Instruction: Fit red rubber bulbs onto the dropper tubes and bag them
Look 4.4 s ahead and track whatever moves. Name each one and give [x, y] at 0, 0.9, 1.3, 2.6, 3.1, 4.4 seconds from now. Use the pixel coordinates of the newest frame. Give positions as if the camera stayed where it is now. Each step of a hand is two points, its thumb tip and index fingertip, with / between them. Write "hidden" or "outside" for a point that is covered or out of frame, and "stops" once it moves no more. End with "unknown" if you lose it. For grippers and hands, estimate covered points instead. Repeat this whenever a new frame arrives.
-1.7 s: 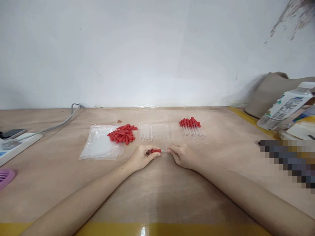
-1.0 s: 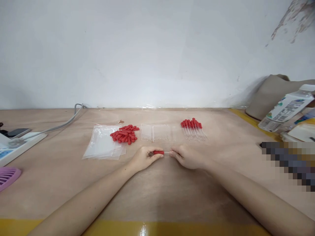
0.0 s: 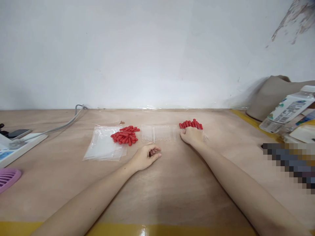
clear dropper tube: hidden [176, 135] [177, 140] [170, 147] [171, 149] [169, 153]
left hand: [161, 154]/[162, 152] [162, 155]/[162, 153] [140, 135]/[138, 138] [162, 148]/[163, 149] [163, 151]/[164, 152] [163, 156]/[164, 154]
right hand: [183, 131]/[185, 133] [178, 134]/[180, 136] [180, 142]/[179, 144] [175, 149]/[172, 149] [173, 151]/[170, 152] [171, 153]/[170, 156]

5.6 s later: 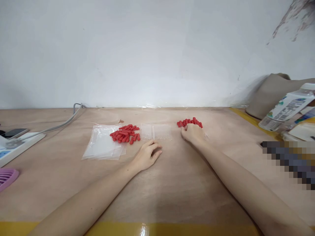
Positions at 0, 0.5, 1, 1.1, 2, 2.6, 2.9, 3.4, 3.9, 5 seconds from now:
red rubber bulb: hidden hidden hidden hidden [137, 135] [161, 151] [160, 149] [161, 148] [161, 152] [159, 153]
clear dropper tube: hidden hidden [172, 133] [172, 134] [177, 140] [174, 143] [171, 146] [170, 149] [170, 151] [168, 153]
left hand: [161, 151]/[163, 149] [161, 151]/[163, 150] [161, 152]/[163, 150] [157, 148]/[157, 146] [139, 135]/[137, 138] [160, 155]/[163, 150] [163, 149]/[163, 151] [164, 150]/[165, 150] [166, 153]/[166, 153] [166, 155]/[166, 158]
right hand: [183, 128]/[184, 132] [180, 129]/[181, 132] [174, 130]/[176, 132] [175, 131]/[177, 132] [181, 142]/[183, 145] [180, 146]/[176, 146] [177, 148]/[175, 149] [175, 150]/[172, 151] [174, 151]/[171, 152] [171, 153]/[170, 156]

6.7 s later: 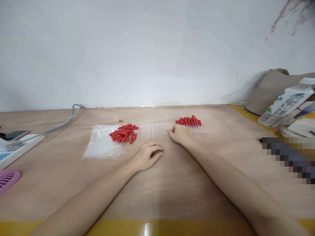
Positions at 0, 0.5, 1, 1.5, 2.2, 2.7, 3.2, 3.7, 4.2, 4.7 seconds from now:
red rubber bulb: hidden hidden [135, 136] [159, 149] [158, 145] [160, 150] [158, 149] [159, 152] [159, 152] [169, 132]
clear dropper tube: [169, 132] [173, 134] [177, 139] [176, 139] [168, 145] [169, 150] [169, 149] [168, 151] [167, 151] [176, 138]
left hand: [162, 153]/[166, 152] [154, 146]/[154, 145] [137, 136]/[133, 137] [157, 149]/[155, 149] [161, 147]/[162, 146] [163, 152]/[165, 153] [162, 152]/[163, 151] [164, 154]/[164, 153] [163, 154]/[165, 153] [158, 148]/[159, 138]
right hand: [170, 130]/[173, 132] [177, 134]/[179, 136] [182, 141]/[184, 140] [181, 139]/[182, 142] [175, 147]/[171, 147] [173, 150]/[168, 151] [176, 149]/[172, 150] [172, 151]/[170, 154] [170, 151]/[171, 155] [179, 140]/[179, 145]

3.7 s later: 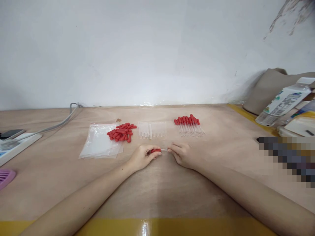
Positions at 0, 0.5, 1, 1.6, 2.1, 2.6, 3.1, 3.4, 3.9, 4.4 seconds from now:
red rubber bulb: [156, 151] [156, 151] [166, 131] [182, 118] hidden hidden hidden hidden hidden hidden
clear dropper tube: [165, 150] [165, 151] [173, 137] [185, 124] hidden hidden hidden hidden hidden hidden
clear dropper tube: hidden hidden hidden hidden hidden hidden [170, 130] [172, 129] [179, 132] [178, 135]
left hand: [161, 153]/[162, 152] [160, 153]/[162, 152] [156, 147]/[156, 137] [157, 148]/[158, 145] [156, 147]/[157, 146] [156, 134]/[152, 125] [165, 133]/[160, 126] [166, 133]/[161, 125] [161, 140]/[154, 128] [127, 131]/[123, 123]
right hand: [169, 150]/[168, 153] [168, 150]/[168, 154] [176, 139]/[177, 144] [184, 124]/[185, 129] [170, 127]/[172, 129] [168, 128]/[170, 127] [173, 128]/[173, 130] [176, 127]/[177, 128] [185, 135]/[184, 135] [183, 137]/[182, 137]

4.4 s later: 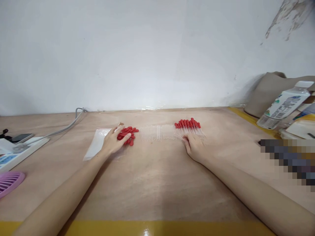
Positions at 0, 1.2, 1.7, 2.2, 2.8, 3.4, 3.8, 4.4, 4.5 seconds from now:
red rubber bulb: hidden [141, 124] [149, 137] [160, 146] [159, 147] [160, 151] [157, 149] [157, 152] [157, 152]
clear dropper tube: [180, 138] [179, 137] [177, 136] [170, 145] [168, 147] [168, 150] [167, 148] [165, 151] [166, 151]
stack of clear zip bags: [100, 144] [115, 141] stops
left hand: [129, 134]/[126, 127] [145, 128]/[143, 126] [149, 133]/[149, 130] [162, 148]/[157, 148] [162, 149]/[163, 148] [163, 152]/[165, 153] [161, 152]/[162, 148] [162, 154]/[163, 153] [161, 154]/[162, 153]
right hand: [184, 140]/[183, 140] [184, 140]/[183, 141] [183, 140]/[179, 138] [176, 147]/[174, 149] [173, 149]/[171, 151] [172, 149]/[169, 151] [173, 150]/[170, 149] [169, 151]/[168, 154] [169, 151]/[168, 154]

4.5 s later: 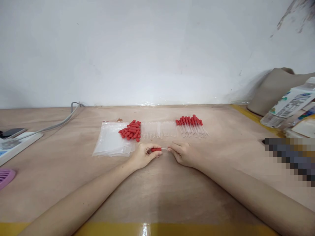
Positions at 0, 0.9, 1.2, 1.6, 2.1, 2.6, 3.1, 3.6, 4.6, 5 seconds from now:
red rubber bulb: [157, 150] [192, 114] [195, 118] hidden hidden hidden hidden hidden hidden hidden
clear dropper tube: [166, 149] [197, 120] [199, 124] hidden hidden hidden hidden hidden hidden hidden
red rubber bulb: hidden hidden hidden hidden hidden hidden [140, 120] [153, 149] [156, 151] [155, 150]
clear dropper tube: hidden hidden hidden hidden [174, 130] [173, 137] [173, 137] [171, 140] [165, 150] [165, 150]
left hand: [161, 152]/[162, 151] [159, 149]/[161, 143] [159, 149]/[160, 147] [159, 149]/[161, 148] [159, 149]/[161, 149] [139, 124]/[139, 123] [140, 118]/[140, 119] [156, 150]/[157, 149] [158, 152]/[160, 152] [160, 153]/[160, 151]
right hand: [169, 150]/[169, 152] [195, 121]/[196, 126] [194, 125]/[196, 130] [182, 126]/[184, 130] [177, 128]/[178, 130] [178, 139]/[175, 139] [178, 141]/[174, 140] [178, 143]/[174, 143] [170, 150]/[167, 152] [170, 149]/[168, 150]

